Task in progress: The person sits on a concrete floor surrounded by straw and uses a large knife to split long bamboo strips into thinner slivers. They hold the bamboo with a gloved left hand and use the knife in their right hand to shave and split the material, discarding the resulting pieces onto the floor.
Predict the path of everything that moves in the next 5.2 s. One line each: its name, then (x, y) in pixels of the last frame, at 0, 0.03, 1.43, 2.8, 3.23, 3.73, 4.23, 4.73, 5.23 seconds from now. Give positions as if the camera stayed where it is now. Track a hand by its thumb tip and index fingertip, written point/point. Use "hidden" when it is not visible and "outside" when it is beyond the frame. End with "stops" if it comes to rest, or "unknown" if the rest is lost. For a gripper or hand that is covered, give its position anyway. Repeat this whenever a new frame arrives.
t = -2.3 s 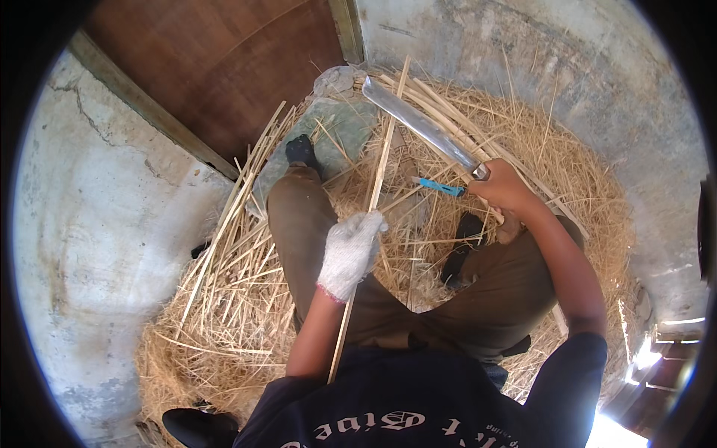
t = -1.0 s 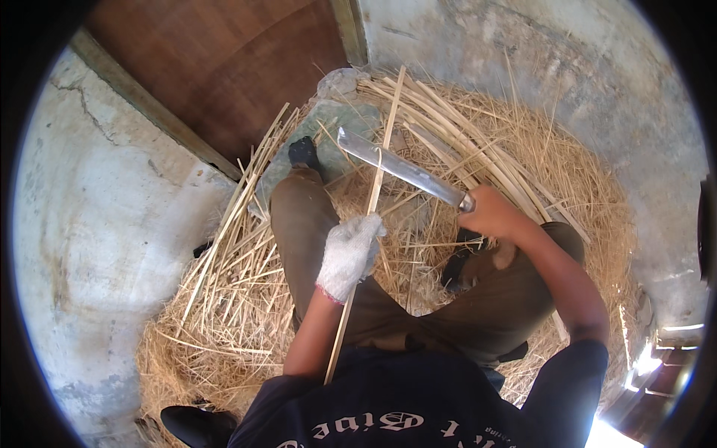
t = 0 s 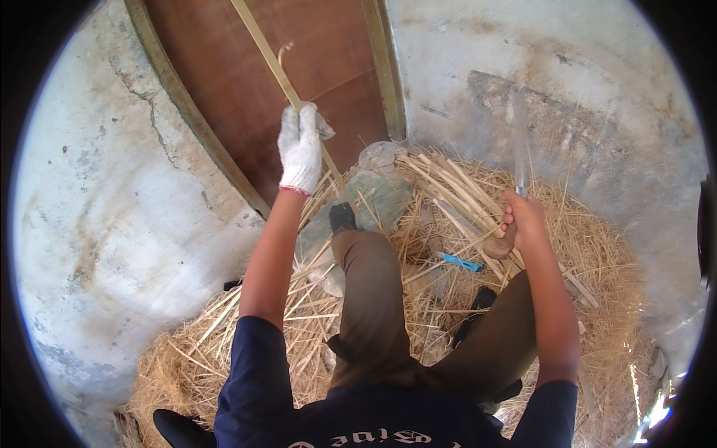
large steel knife: (520, 162) (519, 161) (424, 242) (409, 255) (443, 237) (433, 235) (415, 258) (413, 266) (402, 256)
long bamboo strip: (289, 92) (295, 91) (362, 184) (341, 196) (346, 188) (343, 189) (345, 192) (341, 198) (336, 191)
left hand: (309, 108)/(315, 110) (315, 110)/(322, 111) (314, 78)/(343, 109) (255, 50)/(282, 75) (270, 47)/(298, 65) (260, 50)/(279, 85) (261, 52)/(283, 85) (254, 60)/(277, 93) (247, 60)/(270, 93)
right hand: (502, 193)/(511, 199) (501, 191)/(509, 198) (442, 296)/(454, 294) (436, 303)/(443, 300) (446, 296)/(453, 298) (443, 298)/(452, 299) (435, 316)/(442, 315) (438, 311)/(449, 312) (432, 315)/(441, 310)

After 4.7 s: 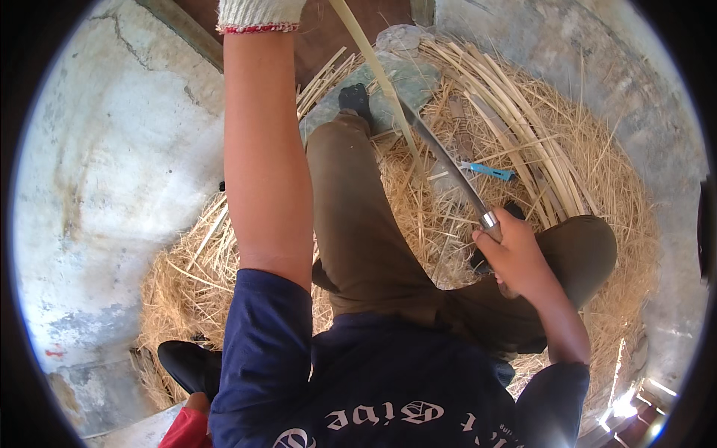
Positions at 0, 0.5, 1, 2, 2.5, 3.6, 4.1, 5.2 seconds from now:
large steel knife: (451, 168) (442, 154) (476, 150) (499, 125) (523, 122) (521, 119) (511, 123) (442, 182)
long bamboo strip: (371, 58) (362, 49) (371, 40) (368, 37) (380, 36) (360, 31) (366, 34) (368, 45)
right hand: (477, 232)/(489, 235) (472, 237)/(483, 232) (488, 228)/(495, 221) (497, 225)/(502, 225) (507, 227)/(510, 227) (501, 229)/(505, 227) (505, 228)/(513, 222) (467, 240)/(476, 237)

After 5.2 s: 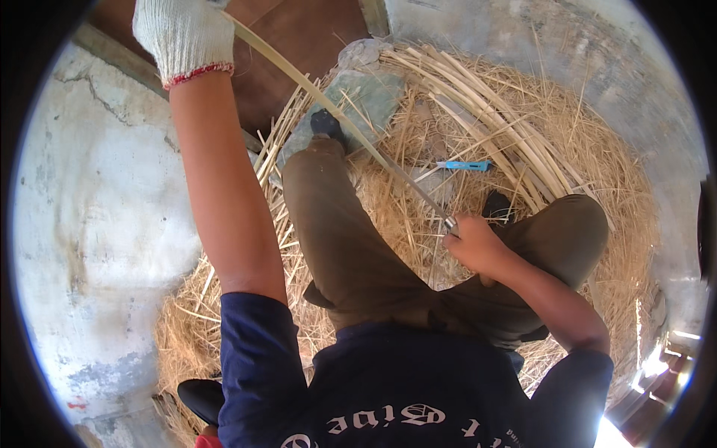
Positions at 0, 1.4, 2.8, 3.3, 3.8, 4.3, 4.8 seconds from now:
large steel knife: (412, 186) (382, 167) (388, 176) (392, 169) (394, 157) (396, 175) (404, 155)
long bamboo strip: (300, 80) (284, 81) (271, 75) (276, 71) (285, 65) (277, 67) (296, 70)
right hand: (448, 237)/(456, 232) (420, 233)/(432, 229) (427, 237)/(438, 234) (424, 234)/(434, 231) (427, 241)/(438, 232) (431, 246)/(442, 240) (433, 244)/(443, 236)

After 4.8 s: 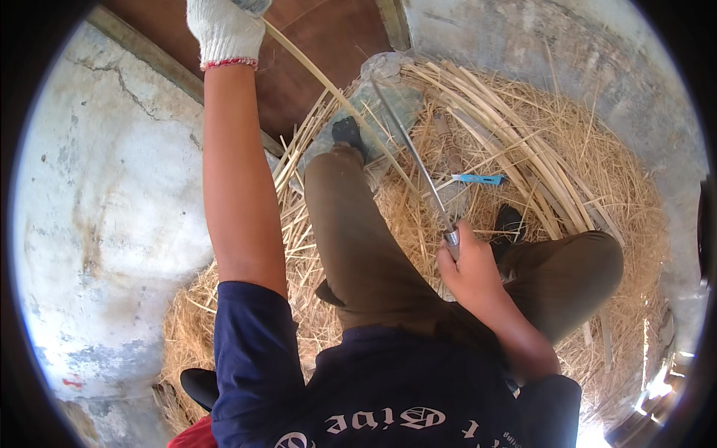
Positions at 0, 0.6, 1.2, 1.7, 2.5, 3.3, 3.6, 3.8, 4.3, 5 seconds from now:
large steel knife: (420, 165) (410, 184) (428, 170) (421, 178) (429, 170) (441, 171) (428, 188) (428, 204) (432, 212) (440, 199)
long bamboo strip: (323, 80) (310, 83) (325, 84) (331, 81) (327, 86) (322, 93) (319, 100) (321, 99) (319, 100) (259, 103)
left hand: outside outside/(198, 7) outside outside outside outside/(220, 16) (185, 7)/(222, 12) (186, 3)/(225, 9) (184, 8)/(220, 18) (54, 100)/(70, 108)

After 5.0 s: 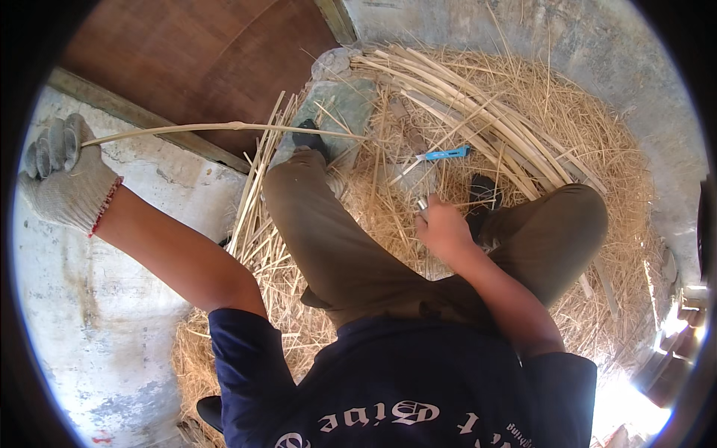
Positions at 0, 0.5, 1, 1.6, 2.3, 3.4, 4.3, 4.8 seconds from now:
large steel knife: (406, 181) (407, 159) (420, 152) (423, 155) (420, 161) (407, 166) (412, 183) (407, 185)
long bamboo strip: (207, 127) (289, 81) (311, 71) (335, 66) (324, 70) (321, 76) (322, 83) (311, 94)
right hand: (421, 219)/(432, 209) (420, 212)/(431, 209) (427, 211)/(436, 208) (426, 203)/(431, 204) (427, 208)/(435, 209) (422, 215)/(430, 214) (423, 223)/(432, 221) (426, 224)/(433, 217)

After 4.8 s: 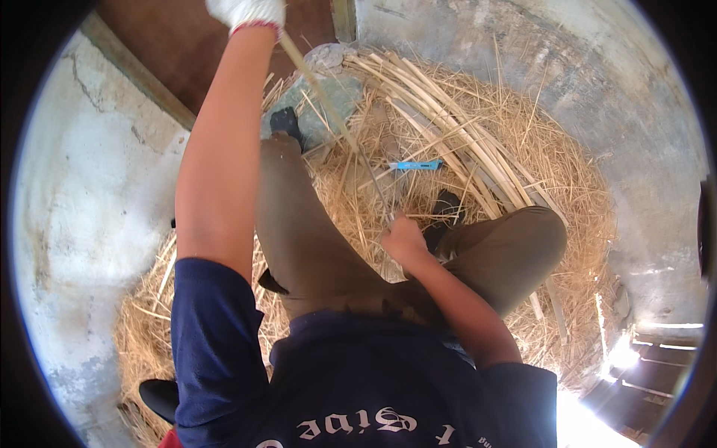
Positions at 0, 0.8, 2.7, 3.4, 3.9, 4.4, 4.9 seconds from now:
large steel knife: (376, 188) (420, 154) (374, 146) (372, 142) (389, 133) (370, 148) (372, 135)
long bamboo strip: (310, 78) (217, 62) (344, 63) (322, 48) (324, 52) (316, 55) (312, 54)
right hand: (389, 229)/(397, 223) (413, 200)/(418, 199) (381, 216)/(391, 206) (385, 214)/(394, 205) (384, 219)/(397, 204) (384, 218)/(395, 204) (379, 219)/(390, 205)

